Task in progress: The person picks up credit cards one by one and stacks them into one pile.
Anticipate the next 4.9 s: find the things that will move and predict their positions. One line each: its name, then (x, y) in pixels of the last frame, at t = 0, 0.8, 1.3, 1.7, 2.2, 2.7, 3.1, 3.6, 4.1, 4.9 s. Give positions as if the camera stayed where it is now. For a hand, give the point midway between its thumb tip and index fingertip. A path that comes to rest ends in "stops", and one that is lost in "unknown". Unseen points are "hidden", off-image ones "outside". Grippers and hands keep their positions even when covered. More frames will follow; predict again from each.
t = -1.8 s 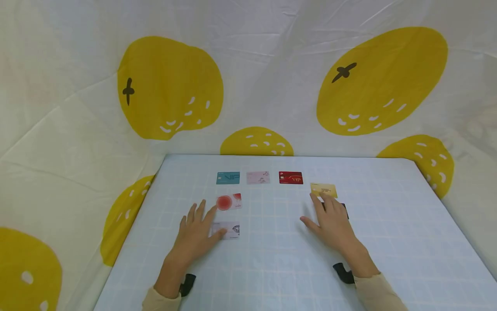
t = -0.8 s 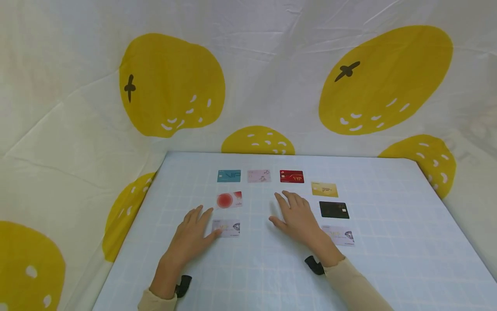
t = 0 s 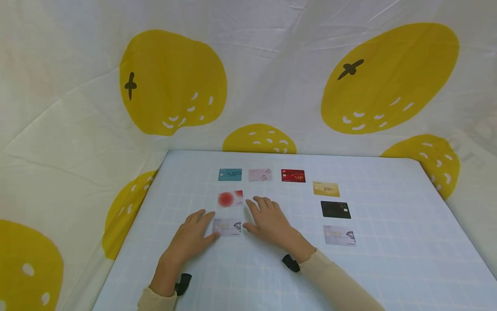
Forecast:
pale lavender VIP card: (227, 227) (227, 227) (227, 227) (227, 227) (226, 226) (226, 225) (226, 225) (231, 221) (239, 217) (265, 203)
left hand: (214, 226) (213, 230) (213, 230) (213, 230) (214, 229) (214, 228) (214, 224) (217, 221) (224, 216) (250, 201)
right hand: (244, 216) (237, 227) (237, 228) (237, 228) (237, 227) (237, 224) (238, 222) (243, 218) (251, 215) (277, 201)

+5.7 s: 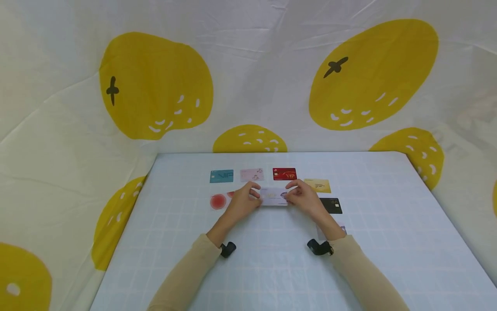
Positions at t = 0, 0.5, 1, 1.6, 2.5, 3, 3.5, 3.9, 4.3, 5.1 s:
left hand: (261, 196) (262, 198) (261, 196) (261, 196) (256, 197) (234, 198) (209, 199) (199, 200) (203, 200) (206, 203)
right hand: (285, 193) (286, 195) (285, 194) (285, 194) (283, 193) (272, 191) (253, 189) (237, 188) (232, 193) (231, 199)

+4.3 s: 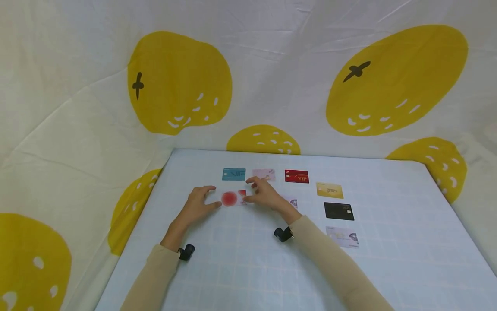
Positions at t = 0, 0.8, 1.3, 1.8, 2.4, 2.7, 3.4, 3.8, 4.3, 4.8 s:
white card with red circle: (234, 198) (234, 198) (234, 197) (234, 198) (235, 196) (235, 195) (244, 193) (256, 193) (273, 195) (284, 198)
left hand: (215, 197) (218, 200) (218, 200) (219, 199) (219, 194) (219, 193) (227, 191) (239, 191) (258, 192) (270, 194)
right hand: (244, 192) (243, 197) (243, 197) (243, 196) (244, 193) (244, 192) (254, 188) (269, 189) (286, 192) (297, 195)

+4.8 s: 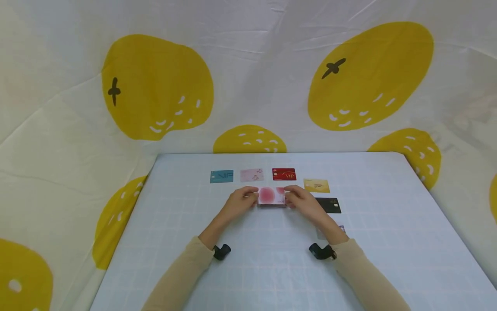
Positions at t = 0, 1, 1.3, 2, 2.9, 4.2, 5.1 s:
left hand: (257, 193) (261, 198) (261, 198) (261, 199) (261, 198) (212, 187) (207, 172)
right hand: (284, 193) (283, 197) (283, 197) (284, 197) (284, 198) (259, 181) (232, 168)

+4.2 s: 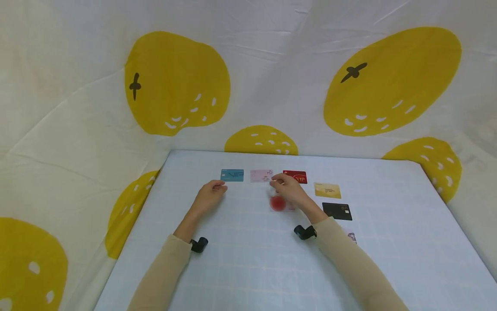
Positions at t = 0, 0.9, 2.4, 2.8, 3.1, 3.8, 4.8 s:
teal VIP card: (232, 175) (232, 175) (232, 174) (232, 174) (232, 175) (235, 174) (267, 188)
left hand: (223, 186) (219, 171) (220, 174) (220, 174) (219, 174) (223, 171) (254, 187)
right hand: (270, 182) (243, 168) (241, 174) (240, 174) (241, 173) (245, 169) (280, 184)

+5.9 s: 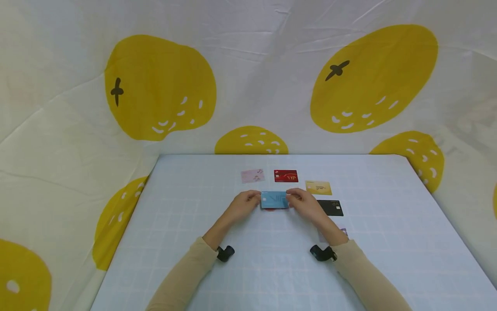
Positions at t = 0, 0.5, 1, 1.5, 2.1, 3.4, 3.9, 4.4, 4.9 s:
left hand: (260, 196) (261, 199) (262, 200) (263, 200) (263, 200) (245, 188) (240, 178) stops
right hand: (286, 195) (287, 197) (287, 198) (286, 198) (286, 198) (276, 182) (268, 172) (261, 170) (260, 174)

